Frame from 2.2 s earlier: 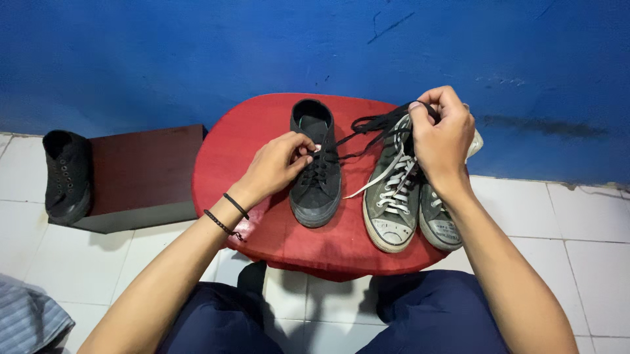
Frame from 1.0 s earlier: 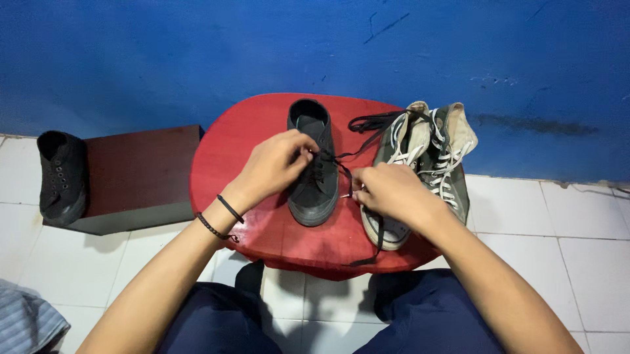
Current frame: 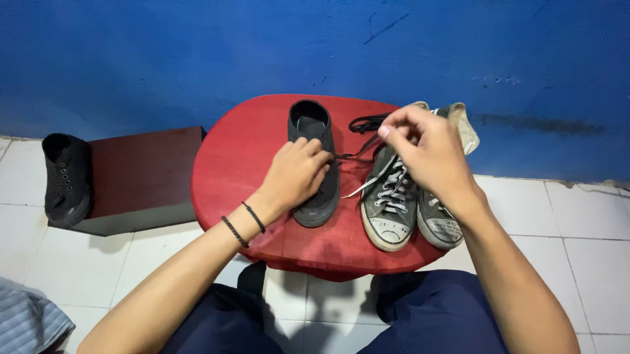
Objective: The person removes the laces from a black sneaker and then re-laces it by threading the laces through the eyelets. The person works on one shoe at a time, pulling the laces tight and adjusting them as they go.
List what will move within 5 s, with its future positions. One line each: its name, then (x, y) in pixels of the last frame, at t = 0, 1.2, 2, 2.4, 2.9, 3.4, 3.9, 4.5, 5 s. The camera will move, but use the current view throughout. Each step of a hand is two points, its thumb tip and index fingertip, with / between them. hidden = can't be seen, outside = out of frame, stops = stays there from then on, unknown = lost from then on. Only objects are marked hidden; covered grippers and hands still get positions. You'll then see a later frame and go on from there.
black shoelace: (354, 153) (342, 144) (329, 156) (328, 150) (336, 138) (344, 157) (341, 168) (319, 156) (309, 150)
left hand: (327, 168)/(328, 160) (311, 150)/(302, 160) (326, 156)/(326, 164) (306, 142)/(298, 157) (306, 147)/(298, 165) (334, 183)/(326, 192) (331, 185)/(325, 187) (297, 145)/(312, 128) (291, 142)/(295, 133)
right hand: (384, 129)/(385, 130) (417, 90)/(421, 85) (327, 170)/(324, 171) (349, 151)/(349, 161) (375, 124)/(368, 135) (365, 125)/(358, 116) (356, 129)/(350, 115) (330, 147)/(327, 145) (316, 140)/(316, 138)

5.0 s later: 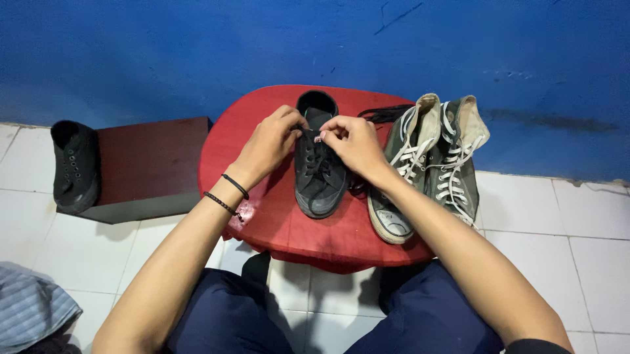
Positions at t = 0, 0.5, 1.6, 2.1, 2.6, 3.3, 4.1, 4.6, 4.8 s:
black shoelace: (316, 143) (312, 143) (311, 150) (311, 149) (313, 153) (298, 138) (272, 147) (311, 152) (310, 151)
left hand: (298, 134)/(303, 125) (296, 134)/(302, 126) (295, 134)/(299, 127) (297, 134)/(302, 127) (303, 146)/(299, 141) (276, 129)/(274, 132) (186, 114)/(165, 113) (306, 139)/(300, 135) (301, 133)/(295, 133)

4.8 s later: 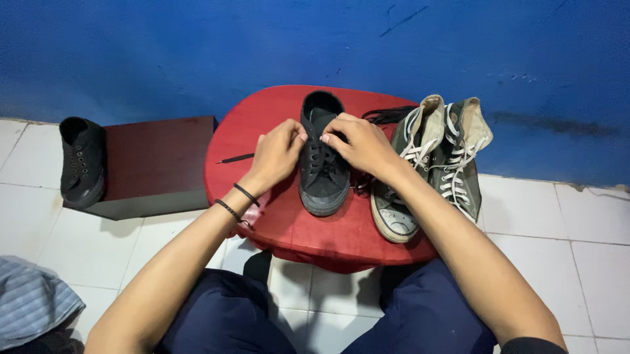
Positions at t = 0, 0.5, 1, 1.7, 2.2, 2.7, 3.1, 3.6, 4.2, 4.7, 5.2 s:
black shoelace: (313, 151) (286, 130) (300, 145) (312, 150) (312, 150) (313, 149) (298, 138) (290, 123) (290, 119) (297, 121) (304, 136)
left hand: (304, 134)/(298, 134) (253, 116)/(252, 120) (265, 129)/(259, 118) (305, 139)/(304, 137) (301, 136)/(299, 138) (300, 140)/(297, 133) (284, 130)/(277, 133) (261, 91)/(253, 116) (232, 69)/(249, 81) (243, 83)/(262, 81) (284, 98)/(298, 93)
right hand: (322, 138)/(326, 132) (327, 133)/(328, 135) (328, 143)/(327, 137) (325, 142)/(331, 139) (332, 132)/(334, 133) (332, 140)/(332, 133) (333, 140)/(333, 133) (332, 138)/(334, 133) (369, 116)/(366, 110) (355, 148)/(355, 135) (332, 138)/(331, 126)

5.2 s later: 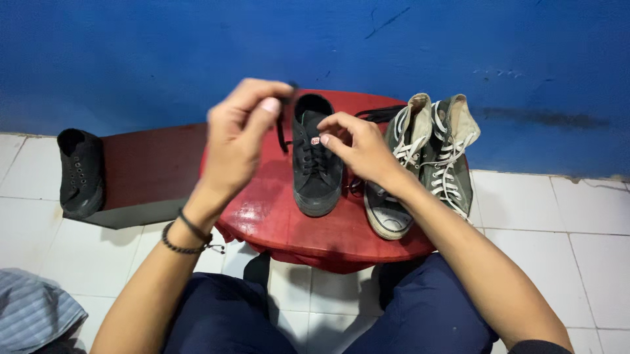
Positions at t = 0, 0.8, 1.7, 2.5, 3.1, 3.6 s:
black shoelace: (293, 140) (315, 152) (321, 157) (317, 158) (320, 154) (320, 153)
left hand: (272, 103)/(287, 97) (308, 151)/(309, 144) (322, 156)/(326, 141) (309, 134)/(305, 134) (312, 133)/(311, 135) (312, 132)/(311, 134)
right hand: (324, 140)/(323, 128) (322, 149)/(315, 142) (327, 143)/(326, 143) (337, 134)/(327, 115) (338, 139)/(331, 123) (335, 142)/(330, 123)

